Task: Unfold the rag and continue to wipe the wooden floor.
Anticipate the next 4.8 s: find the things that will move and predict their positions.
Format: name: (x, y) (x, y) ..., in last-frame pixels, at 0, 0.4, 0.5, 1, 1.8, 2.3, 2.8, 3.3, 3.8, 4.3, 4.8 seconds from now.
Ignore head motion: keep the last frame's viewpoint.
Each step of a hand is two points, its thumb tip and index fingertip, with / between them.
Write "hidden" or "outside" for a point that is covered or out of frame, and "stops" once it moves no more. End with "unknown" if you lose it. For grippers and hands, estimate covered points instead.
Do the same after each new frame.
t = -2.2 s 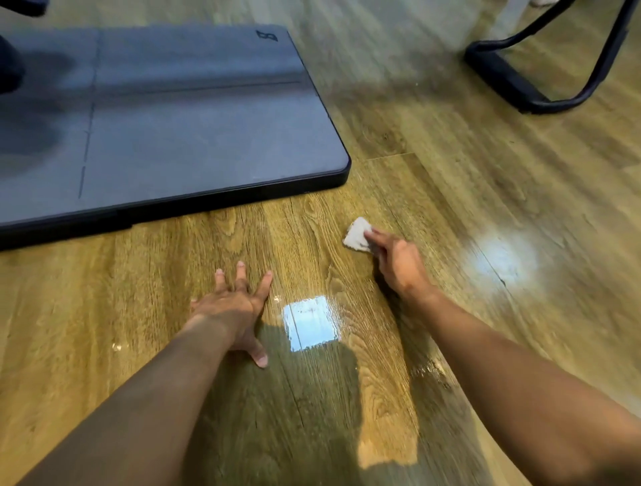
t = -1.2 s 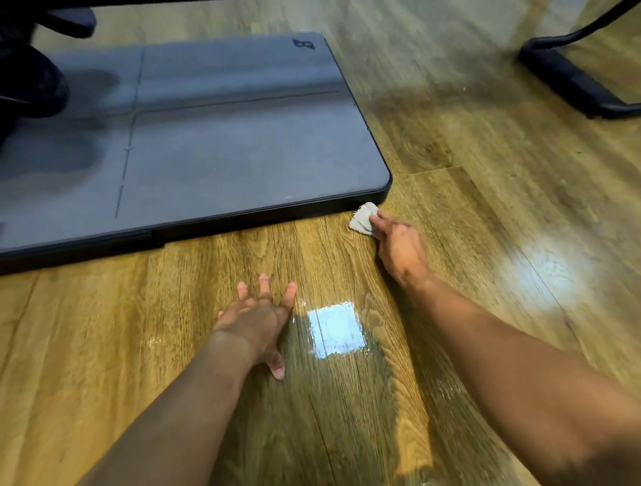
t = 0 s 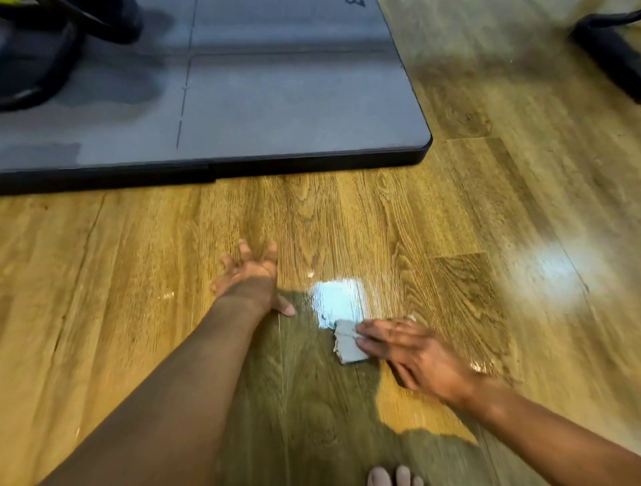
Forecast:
small white rag: (350, 342) (337, 366) (336, 391) (303, 317) (293, 184) (263, 256) (241, 305) (227, 272) (209, 203) (202, 191) (174, 213)
left hand: (290, 314)/(275, 238) (270, 331)/(266, 245) (270, 331)/(262, 243) (263, 332)/(246, 243) (239, 329)/(246, 246) (200, 330)/(220, 251) unknown
right hand: (385, 344)/(357, 326) (376, 393)/(347, 370) (375, 397)/(343, 382) (331, 305)/(311, 294) (305, 207)/(298, 193) (272, 287)/(265, 274) (271, 359)/(242, 334) (250, 292)/(240, 273) (230, 212)/(219, 200) (223, 198)/(211, 185) (200, 221)/(182, 207)

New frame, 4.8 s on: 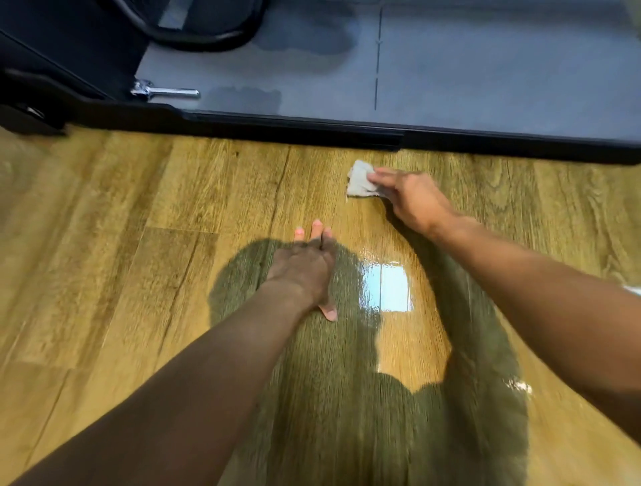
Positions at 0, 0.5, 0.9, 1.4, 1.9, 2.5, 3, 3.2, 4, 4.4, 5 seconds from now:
small white rag: (362, 179) (336, 222) (315, 307) (300, 354) (300, 248) (319, 156) (291, 222) (276, 268) (236, 307) (222, 350) (239, 187)
left hand: (333, 313)/(330, 225) (276, 315)/(269, 228) (270, 318)/(266, 228) (256, 319)/(265, 231) (252, 315)/(266, 238) (253, 315)/(264, 226) (257, 320)/(243, 234) (259, 316)/(222, 245) (186, 338)/(184, 244) (181, 337)/(184, 245) (185, 333)/(190, 235)
right hand: (387, 192)/(371, 175) (365, 235)/(345, 214) (361, 308)/(322, 297) (334, 326)/(305, 320) (331, 252)/(304, 241) (347, 169)/(328, 151) (320, 229)/(298, 210) (312, 309)/(284, 284) (276, 313)/(238, 297) (263, 318)/(228, 313) (263, 199)/(248, 186)

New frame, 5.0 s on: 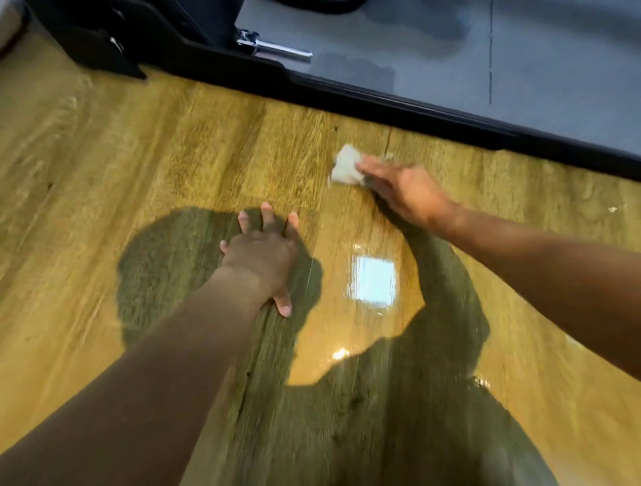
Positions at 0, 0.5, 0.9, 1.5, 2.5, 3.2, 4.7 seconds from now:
small white rag: (348, 165) (355, 130) (322, 142) (299, 192) (256, 205) (245, 175) (204, 348)
left hand: (285, 311)/(291, 209) (287, 314)/(288, 211) (287, 313)/(280, 212) (225, 319)/(237, 217) (229, 319)/(220, 211) (230, 319)/(205, 212) (147, 322)/(160, 219)
right hand: (373, 182)/(356, 165) (382, 152)/(365, 129) (349, 156)/(332, 144) (336, 214)/(308, 189) (293, 215)/(266, 201) (289, 170)/(262, 159) (243, 322)/(209, 320)

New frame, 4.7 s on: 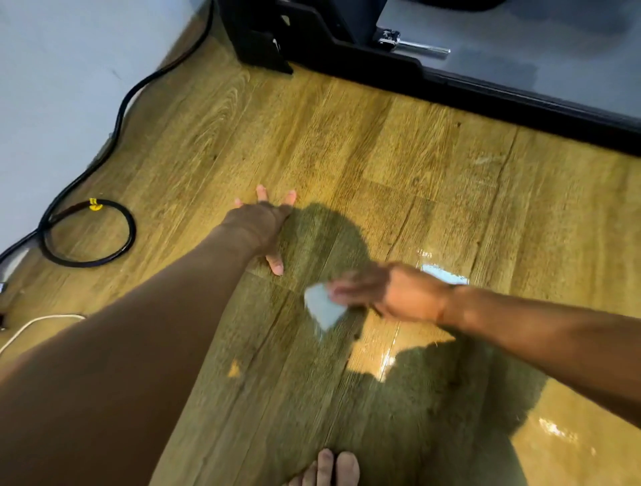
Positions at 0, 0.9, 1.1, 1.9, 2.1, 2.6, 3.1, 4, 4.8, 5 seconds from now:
small white rag: (324, 305) (321, 173) (350, 115) (300, 214) (317, 171) (300, 235) (298, 192) (329, 86) (237, 228) (246, 183)
left hand: (276, 275)/(293, 192) (278, 273)/(293, 189) (277, 272)/(292, 188) (276, 275)/(277, 191) (278, 274)/(272, 192) (259, 267)/(276, 192) (251, 249)/(243, 170) (256, 250)/(243, 171) (207, 245)/(193, 175) (192, 251)/(196, 175)
right hand: (358, 290)/(331, 282) (359, 178)/(333, 167) (384, 122)/(367, 111) (340, 221)/(312, 205) (353, 192)/(327, 169) (329, 265)/(305, 240) (323, 222)/(304, 197) (351, 97)/(341, 83) (282, 249)/(248, 226) (281, 198)/(258, 171)

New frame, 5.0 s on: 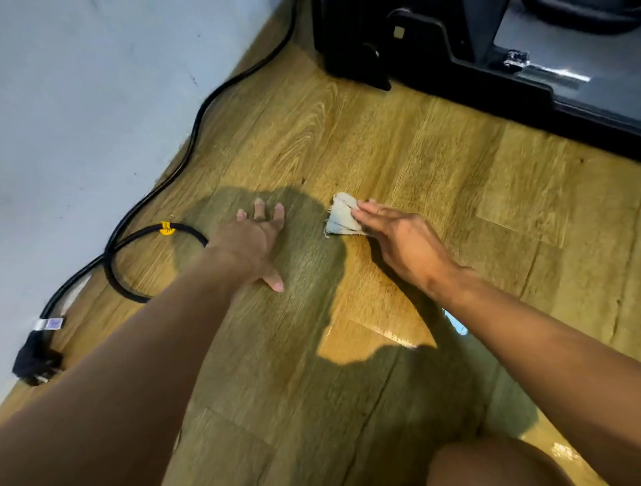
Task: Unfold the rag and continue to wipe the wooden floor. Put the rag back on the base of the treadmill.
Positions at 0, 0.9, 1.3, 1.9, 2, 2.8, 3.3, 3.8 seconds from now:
small white rag: (344, 215) (329, 174) (329, 142) (295, 147) (272, 196) (284, 330) (368, 273) (587, 163)
left hand: (280, 290)/(282, 202) (268, 290)/(272, 194) (271, 288)/(273, 191) (244, 246)/(255, 190) (237, 231)/(254, 191) (249, 225)/(255, 201) (361, 267)/(357, 255) (562, 139)/(555, 142)
right hand: (383, 234)/(361, 204) (368, 177)/(349, 158) (368, 133)/(346, 116) (327, 176)/(303, 152) (304, 217)/(281, 195) (310, 357)/(293, 322) (388, 275)/(398, 253) (617, 156)/(631, 142)

